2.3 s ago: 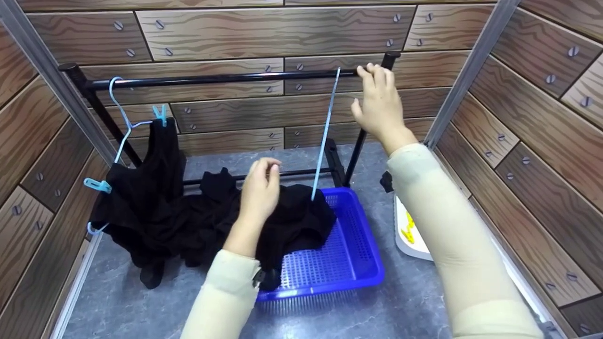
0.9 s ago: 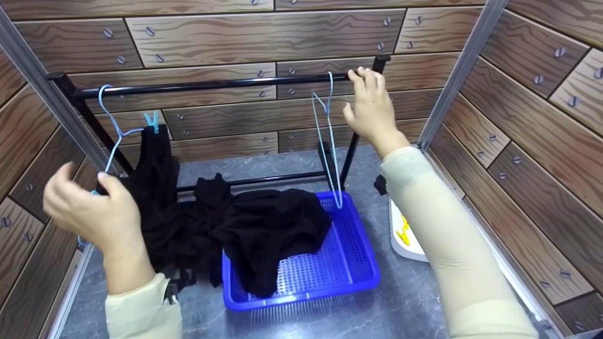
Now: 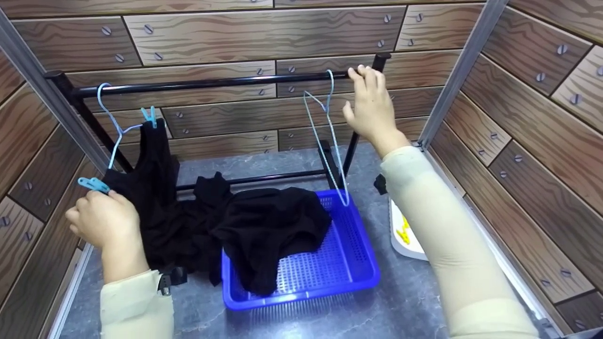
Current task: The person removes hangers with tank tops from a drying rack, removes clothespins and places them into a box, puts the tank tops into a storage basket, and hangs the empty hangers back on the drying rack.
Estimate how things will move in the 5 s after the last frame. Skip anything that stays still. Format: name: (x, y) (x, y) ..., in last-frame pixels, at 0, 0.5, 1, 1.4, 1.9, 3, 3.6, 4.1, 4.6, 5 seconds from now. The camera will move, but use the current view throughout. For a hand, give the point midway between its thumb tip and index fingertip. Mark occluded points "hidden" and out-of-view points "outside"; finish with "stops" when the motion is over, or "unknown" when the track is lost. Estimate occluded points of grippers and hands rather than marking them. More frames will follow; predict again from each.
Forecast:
light blue plastic hanger: (121, 137) (121, 135) (114, 123) (140, 123) (180, 125) (239, 140) (265, 161) (281, 179) (291, 192) (300, 200)
black tank top: (157, 207) (157, 205) (158, 192) (168, 190) (195, 187) (223, 196) (241, 205) (251, 216) (257, 224) (263, 226)
blue clothespin: (149, 117) (151, 115) (150, 96) (180, 97) (227, 97) (294, 117) (322, 141) (334, 162) (338, 181) (340, 190)
blue clothespin: (93, 185) (97, 175) (88, 171) (107, 172) (136, 170) (183, 175) (206, 185) (227, 197) (240, 204) (251, 209)
left hand: (119, 199) (122, 189) (118, 185) (133, 185) (164, 186) (206, 190) (228, 199) (246, 213) (256, 221) (265, 225)

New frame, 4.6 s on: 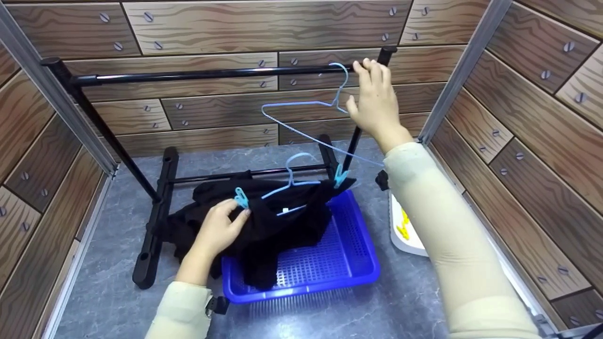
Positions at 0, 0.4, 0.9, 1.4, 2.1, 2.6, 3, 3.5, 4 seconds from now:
light blue plastic hanger: (292, 186) (301, 194) (301, 193) (299, 190) stops
right hand: (360, 88) (361, 87) (361, 88) (361, 85) (363, 97) (359, 126) (357, 140) (346, 167) (343, 179)

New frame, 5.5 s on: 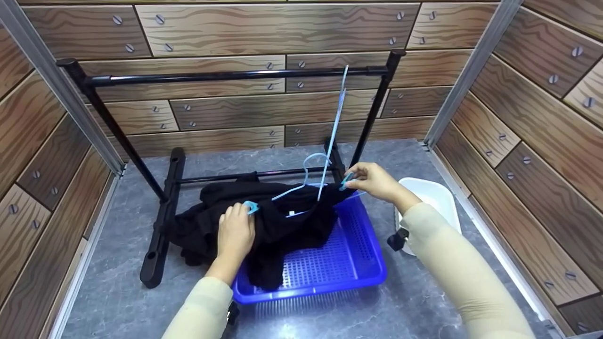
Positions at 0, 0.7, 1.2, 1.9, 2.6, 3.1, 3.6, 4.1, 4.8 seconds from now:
blue clothespin: (346, 181) (347, 184) (347, 188) (347, 189) (360, 180) (392, 171) (419, 176) (430, 195) (433, 218)
right hand: (354, 185) (353, 187) (354, 192) (355, 190) (367, 183) (395, 172) (422, 176) (432, 195) (433, 219)

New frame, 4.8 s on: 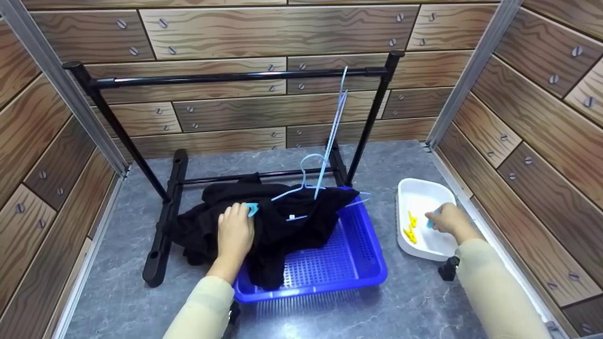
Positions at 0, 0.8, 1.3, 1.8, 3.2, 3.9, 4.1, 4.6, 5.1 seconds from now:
blue clothespin: (433, 218) (430, 238) (426, 237) stops
right hand: (434, 220) (432, 237) (432, 240) (433, 235) (404, 176) (366, 164) (346, 167) (319, 174) (300, 177)

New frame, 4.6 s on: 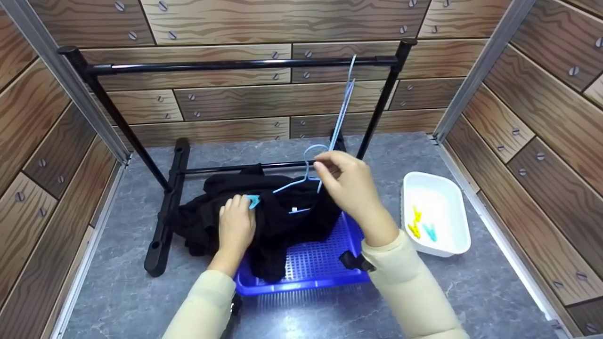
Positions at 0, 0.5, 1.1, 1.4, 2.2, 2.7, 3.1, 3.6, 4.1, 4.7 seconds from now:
light blue plastic hanger: (306, 181) (296, 183) (293, 183) (309, 177) stops
blue clothespin: (253, 201) (253, 201) (253, 201) (253, 201) (253, 201) (251, 200) (251, 201) (252, 195) (254, 192) (256, 184)
right hand: (324, 167) (303, 170) (285, 177) (276, 183) (266, 191) (261, 202) (257, 206) (259, 201) (263, 197) (264, 187)

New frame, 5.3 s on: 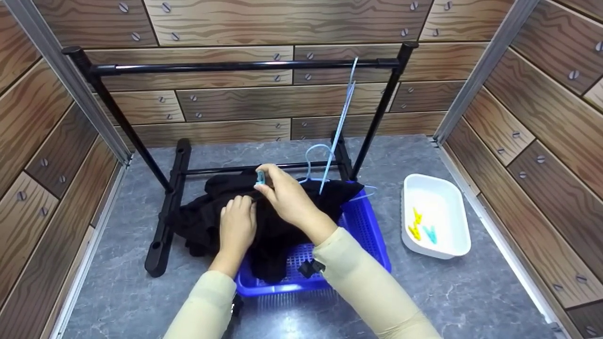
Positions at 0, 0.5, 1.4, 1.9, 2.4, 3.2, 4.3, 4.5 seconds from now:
light blue plastic hanger: (309, 181) (310, 168) (309, 181) stops
blue clothespin: (261, 177) (278, 167) (345, 150) (389, 151) (424, 164) (437, 188) (427, 224) (427, 224)
right hand: (268, 182) (285, 171) (350, 154) (394, 155) (430, 165) (441, 187) (435, 225) (435, 226)

